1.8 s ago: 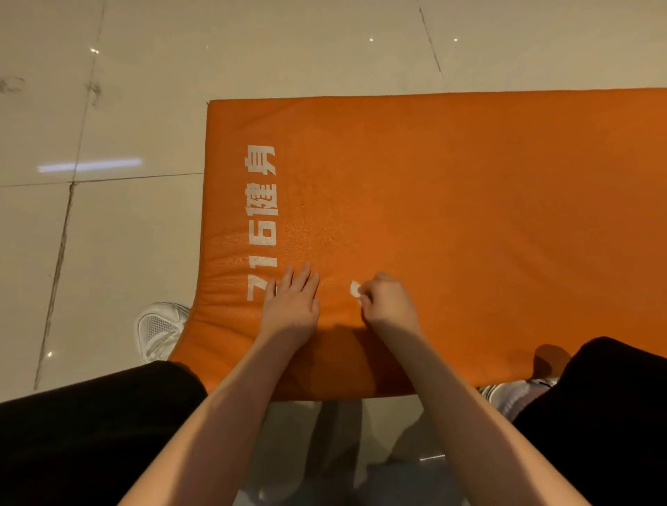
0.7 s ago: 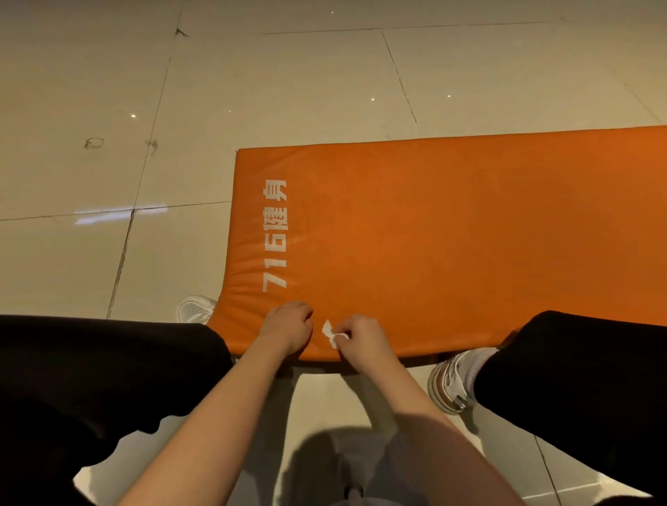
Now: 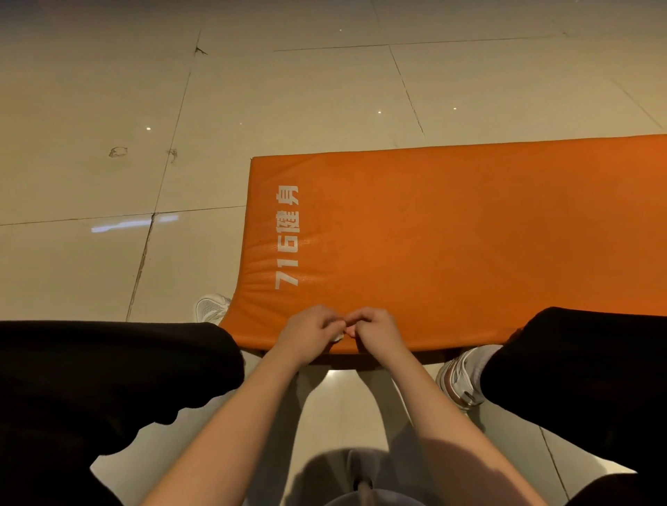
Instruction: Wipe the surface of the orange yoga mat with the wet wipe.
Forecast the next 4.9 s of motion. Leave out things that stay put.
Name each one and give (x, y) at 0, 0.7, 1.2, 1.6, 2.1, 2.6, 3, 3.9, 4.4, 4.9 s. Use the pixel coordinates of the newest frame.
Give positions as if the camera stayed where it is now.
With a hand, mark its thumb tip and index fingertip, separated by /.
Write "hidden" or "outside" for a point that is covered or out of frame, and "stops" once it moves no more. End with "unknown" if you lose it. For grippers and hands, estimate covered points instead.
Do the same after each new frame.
white wet wipe: (339, 337) hidden hidden (319, 320) (306, 297) (317, 288) (295, 265) (323, 270) (317, 245) (330, 252)
left hand: (344, 320)/(345, 316) (313, 320)/(310, 321) (320, 325)/(321, 334) (317, 316)/(322, 308) (309, 298)/(303, 294) (306, 287)/(311, 290) (295, 268)/(293, 271) (319, 267)/(317, 263) (315, 245)/(311, 241) (331, 249)/(322, 256)
right hand: (354, 326)/(341, 320) (359, 326)/(352, 318) (358, 327)/(351, 317) (358, 328)/(352, 317) (355, 325)/(349, 308) (352, 315)/(346, 307) (354, 305)/(351, 312) (344, 288)/(345, 280) (344, 288)/(345, 278) (355, 232)/(362, 217)

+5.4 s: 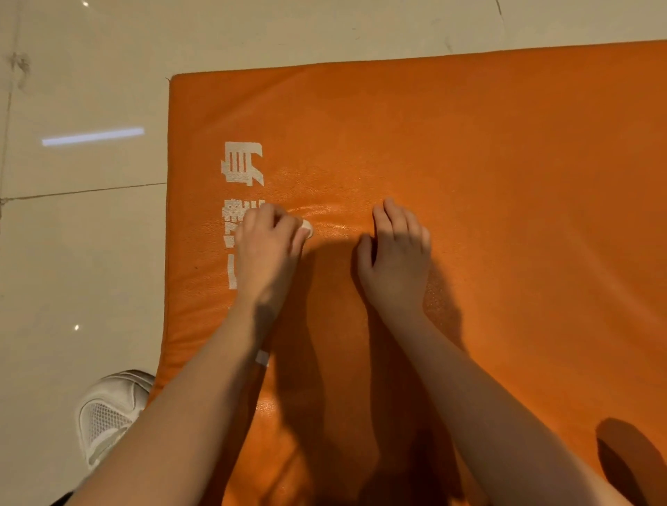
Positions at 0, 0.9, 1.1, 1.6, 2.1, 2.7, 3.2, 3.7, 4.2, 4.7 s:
white wet wipe: (304, 228) (305, 184) (306, 184) (310, 165) (317, 124) (323, 131) (294, 77) (306, 71) (300, 98) (284, 113)
left hand: (301, 228)/(292, 228) (300, 183)/(292, 185) (299, 183)/(292, 185) (301, 164)/(303, 162) (314, 121)/(308, 120) (320, 126)/(317, 132) (290, 69)/(283, 73) (300, 70)/(292, 76) (293, 103)/(291, 93) (278, 117)/(270, 122)
right hand: (369, 233)/(380, 209) (369, 236)/(379, 213) (368, 185)/(378, 157) (357, 155)/(371, 133) (357, 157)/(371, 134) (367, 116)/(380, 98) (361, 114)/(371, 91) stops

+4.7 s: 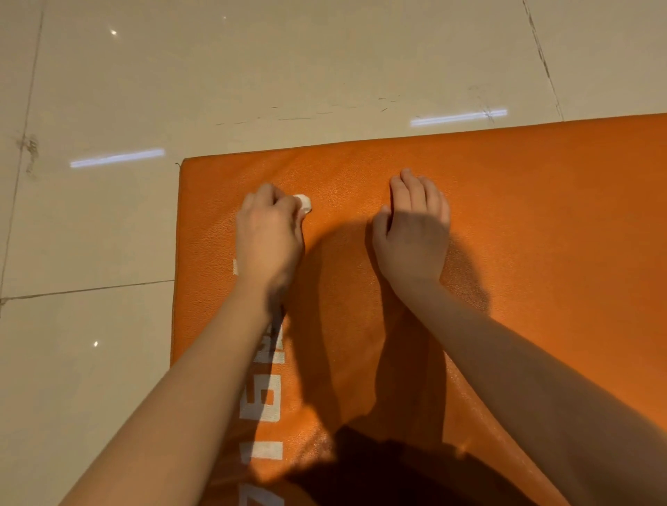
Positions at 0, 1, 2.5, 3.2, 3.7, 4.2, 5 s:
white wet wipe: (302, 203) (320, 277) (307, 385) (302, 375) (313, 427) (295, 476) outside
left hand: (296, 209)/(287, 212) (313, 281)/(312, 277) (296, 397)/(303, 390) (289, 390)/(292, 377) (301, 461)/(305, 453) (280, 497)/(289, 464) outside
right hand: (388, 206)/(399, 176) (394, 209)/(400, 182) (379, 292)/(388, 258) (357, 363)/(368, 316) (352, 369)/(364, 316) (347, 462)/(341, 404) outside/(353, 505)

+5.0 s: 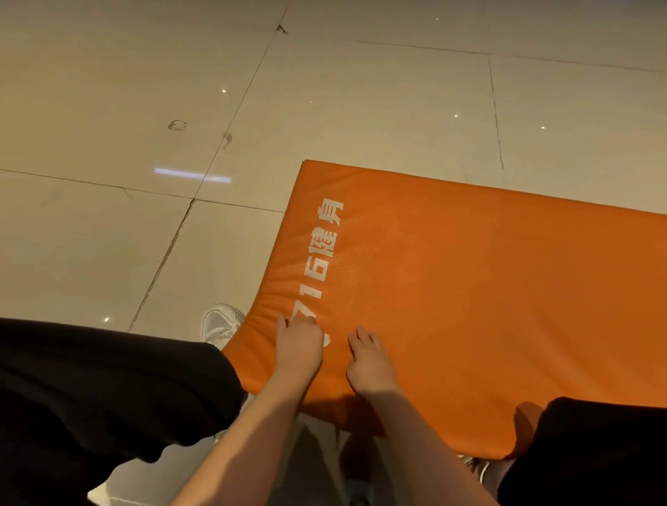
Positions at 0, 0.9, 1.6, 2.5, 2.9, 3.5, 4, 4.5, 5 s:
white wet wipe: (325, 339) (314, 373) (302, 393) (282, 384) (300, 359) (315, 311) (320, 297) (322, 282) (336, 253)
left hand: (313, 332)/(315, 338) (311, 362)/(311, 363) (293, 388)/(293, 384) (273, 382)/(275, 372) (295, 349)/(299, 349) (304, 316)/(309, 315) (309, 307)/(312, 302) (316, 285)/(318, 285) (327, 265)/(330, 260)
right hand: (359, 355)/(353, 326) (357, 372)/(356, 349) (328, 399)/(324, 386) (323, 378)/(335, 352) (336, 357)/(348, 334) (342, 324)/(352, 306) (350, 296)/(362, 277) (359, 248)/(368, 235) (361, 249)/(369, 239)

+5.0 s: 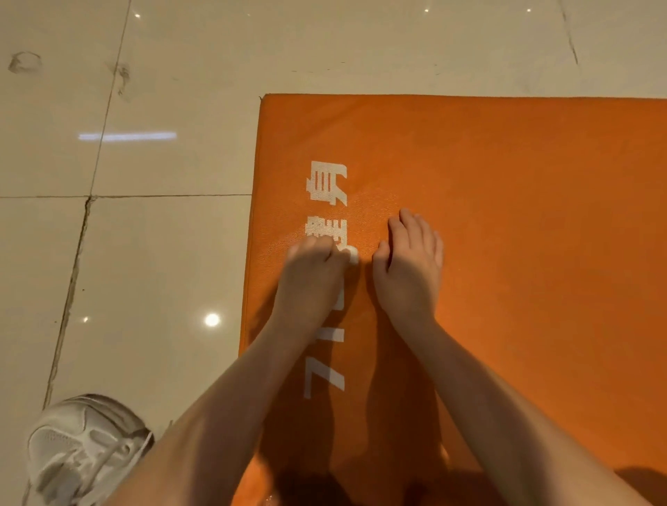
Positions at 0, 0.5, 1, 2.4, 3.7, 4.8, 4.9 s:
white wet wipe: (349, 255) (340, 214) (344, 191) (355, 132) (297, 105) (311, 202) (300, 194)
left hand: (339, 275)/(342, 269) (325, 215)/(335, 194) (335, 184)/(336, 174) (352, 130)/(349, 128) (291, 105)/(291, 103) (308, 202)/(306, 206) (300, 195)/(295, 196)
right hand: (390, 241)/(398, 219) (390, 242)/(396, 219) (388, 240)/(397, 219) (385, 180)/(395, 162) (383, 175)/(394, 162) (390, 179)/(400, 160) (390, 180)/(400, 159)

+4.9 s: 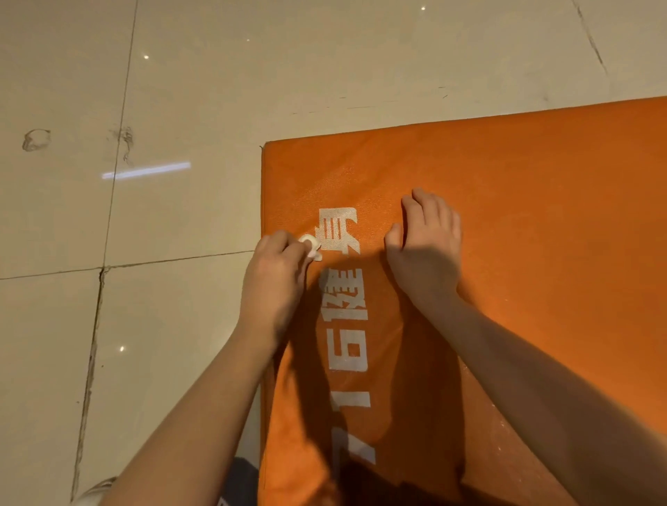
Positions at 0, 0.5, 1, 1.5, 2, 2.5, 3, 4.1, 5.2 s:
white wet wipe: (310, 247) (309, 294) (309, 335) (308, 334) (304, 343) (303, 403) (293, 464) outside outside
left hand: (309, 250)/(304, 249) (308, 306)/(307, 303) (306, 340)/(307, 341) (305, 343)/(306, 342) (301, 356)/(302, 349) (289, 425)/(294, 422) (283, 473)/(283, 472) outside outside
right hand: (404, 222)/(412, 197) (399, 222)/(410, 198) (401, 219)/(412, 195) (375, 307)/(385, 273) (376, 301)/(386, 268) (372, 364)/(372, 325) (378, 480)/(361, 424) outside outside

